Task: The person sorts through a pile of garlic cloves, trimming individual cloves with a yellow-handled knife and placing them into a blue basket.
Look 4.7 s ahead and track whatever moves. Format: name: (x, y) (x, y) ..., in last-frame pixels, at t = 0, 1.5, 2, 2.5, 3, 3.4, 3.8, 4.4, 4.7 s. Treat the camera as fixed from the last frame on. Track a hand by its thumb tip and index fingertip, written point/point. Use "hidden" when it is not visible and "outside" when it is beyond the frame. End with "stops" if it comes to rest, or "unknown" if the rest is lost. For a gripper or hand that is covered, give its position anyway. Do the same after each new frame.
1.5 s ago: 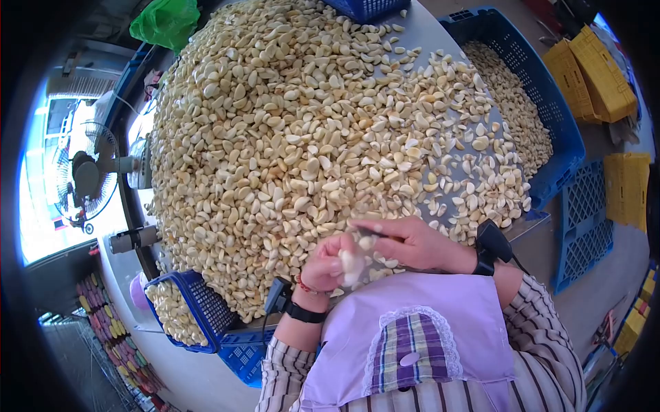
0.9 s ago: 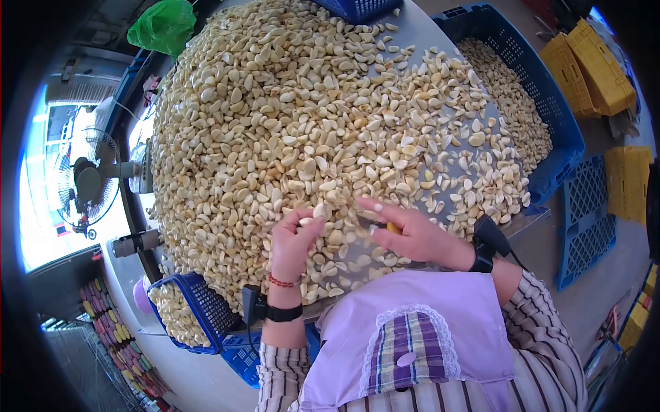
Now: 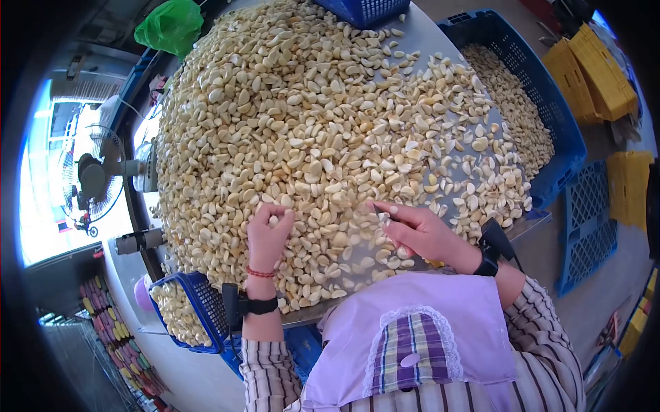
yellow-handled utility knife: (412, 239) (407, 240) (390, 234) (416, 221) (398, 225) (431, 224) (465, 183) (458, 183) (437, 194)
small handful of garlic cloves: (273, 219) hidden (331, 249) (322, 172) (356, 212) (329, 210) (324, 140) hidden hidden
left hand: (287, 217)/(282, 212) (283, 211)/(278, 202) (334, 242)/(332, 238) (324, 174)/(322, 167) (361, 224)/(359, 207) (309, 208)/(325, 199) (335, 161)/(338, 137) (284, 130)/(287, 119) (307, 137)/(305, 129)
right hand: (388, 229)/(371, 205) (384, 223)/(369, 199) (370, 242)/(357, 206) (396, 212)/(385, 185) (379, 233)/(370, 189) (409, 191)/(390, 180) (469, 138)/(446, 129) (469, 135)/(439, 134) (433, 154)/(415, 146)

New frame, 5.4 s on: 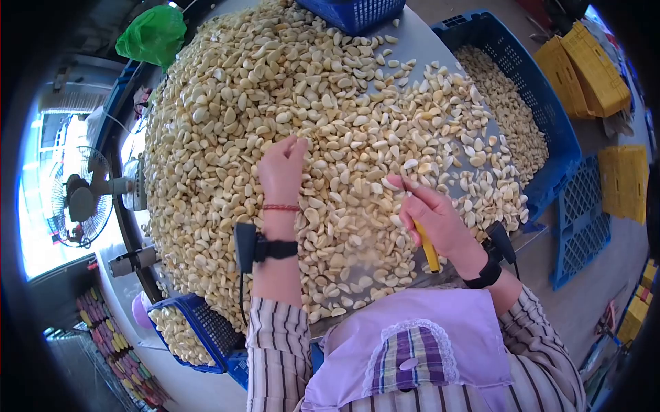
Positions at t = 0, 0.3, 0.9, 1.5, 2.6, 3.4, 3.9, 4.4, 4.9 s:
yellow-handled utility knife: (420, 229) (423, 227) (418, 228) (416, 222) (420, 220) (440, 213) (427, 213) (418, 246) (426, 271)
small handful of garlic cloves: hidden (311, 169) (282, 161) (314, 167) (297, 144) (325, 165) (345, 179) (356, 234) (340, 244)
garlic clove: hidden hidden hidden hidden hidden hidden (355, 172) (389, 221) (380, 236)
left hand: (296, 139)/(298, 144) (323, 165)/(318, 162) (280, 151)/(283, 144) (326, 155)/(330, 155) (268, 137)/(288, 129) (299, 104)/(298, 96) (337, 175)/(345, 163) (383, 238)/(373, 229) (370, 246)/(360, 240)
right hand: (407, 200)/(391, 180) (409, 203)/(397, 181) (402, 198)/(385, 185) (402, 206)/(393, 177) (407, 198)/(398, 176) (433, 185)/(420, 168) (408, 216)/(405, 175) (400, 255)/(384, 204) (407, 252)/(379, 216)

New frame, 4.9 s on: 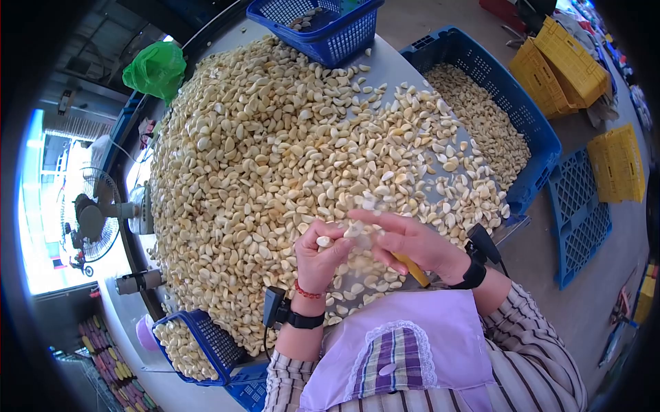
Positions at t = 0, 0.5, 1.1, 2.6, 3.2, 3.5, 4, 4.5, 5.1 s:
yellow-handled utility knife: (399, 257) (395, 262) (457, 203) (389, 241) (437, 208) (421, 211) (417, 214) (424, 203) (419, 201)
garlic clove: hidden hidden hidden hidden hidden (385, 184) (360, 152) (359, 154) (321, 122)
left hand: (349, 241)/(340, 237) (349, 245)/(339, 243) (167, 339)/(161, 342) (360, 240)/(359, 238) (370, 157)/(372, 148) (383, 188)/(374, 179) (341, 153)/(346, 152) (345, 145)/(352, 146) (293, 120)/(305, 117)
right hand: (377, 240)/(354, 214) (365, 245)/(348, 222) (450, 165)/(433, 159) (376, 241)/(358, 219) (430, 174)/(414, 171) (408, 194)/(395, 174) (403, 187)/(388, 171) (412, 182)/(401, 162) (407, 179)/(395, 164)

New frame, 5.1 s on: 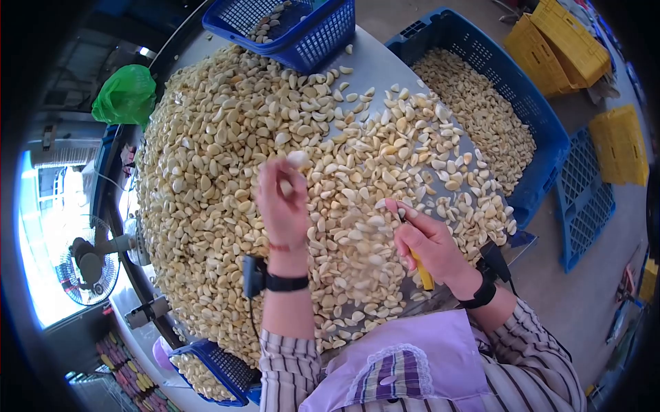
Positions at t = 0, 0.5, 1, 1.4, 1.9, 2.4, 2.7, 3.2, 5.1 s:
yellow-handled utility knife: (416, 250) (413, 256) (451, 249) (493, 247) (435, 284) (411, 300) (418, 306) (459, 260) (424, 251)
garlic clove: (296, 160) (320, 187) (324, 240) hidden hidden hidden hidden hidden hidden
left hand: (262, 164)/(277, 154) (316, 194)/(310, 185) (308, 249)/(309, 229) (429, 278)/(433, 267) (381, 293)/(386, 274) (377, 306)/(374, 291) (367, 300)/(368, 285) (388, 228)/(373, 220) unknown
right hand: (402, 228)/(388, 204) (398, 240)/(391, 202) (458, 224)/(439, 194) (521, 221)/(495, 193) (422, 304)/(416, 259) (392, 324)/(378, 279) (392, 308)/(373, 277) (462, 238)/(439, 212) unknown

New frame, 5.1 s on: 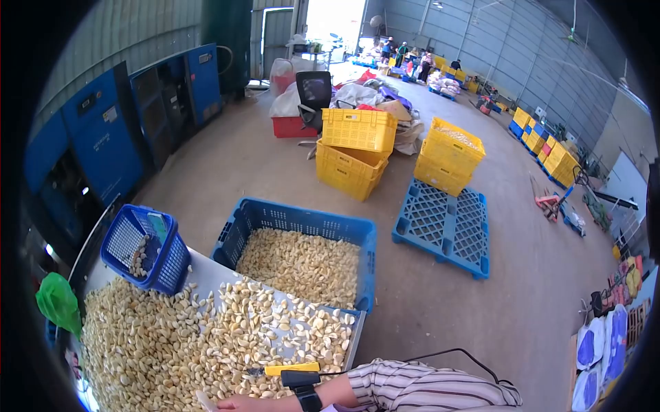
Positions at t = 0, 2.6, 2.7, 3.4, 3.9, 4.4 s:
yellow-handled utility knife: (285, 369) (285, 369) (285, 369) (285, 369) (285, 369) (271, 366)

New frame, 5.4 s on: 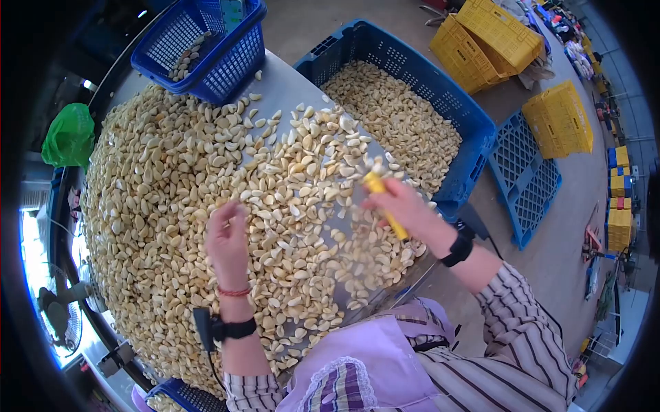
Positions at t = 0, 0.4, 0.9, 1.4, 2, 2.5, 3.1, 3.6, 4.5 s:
yellow-handled utility knife: (383, 200) (434, 180) (353, 234) (350, 257) (349, 212) (381, 219) (369, 229) (333, 273) (391, 239)
garlic clove: hidden hidden (316, 221) (315, 253) hidden hidden hidden hidden hidden
left hand: (242, 213)/(236, 203) (342, 176)/(346, 166) (319, 234)/(310, 224) (312, 268)/(305, 261) (292, 277)/(291, 273) (255, 280)/(255, 273) (324, 277)/(324, 260) (182, 320)/(200, 315) (273, 326)/(265, 316)
right hand: (374, 194)/(367, 186) (437, 163)/(422, 151) (341, 247)/(329, 208) (334, 268)/(316, 233) (331, 204)/(324, 178) (359, 197)/(354, 186) (352, 233)/(348, 208) (318, 291)/(302, 250) (351, 211)/(350, 186)

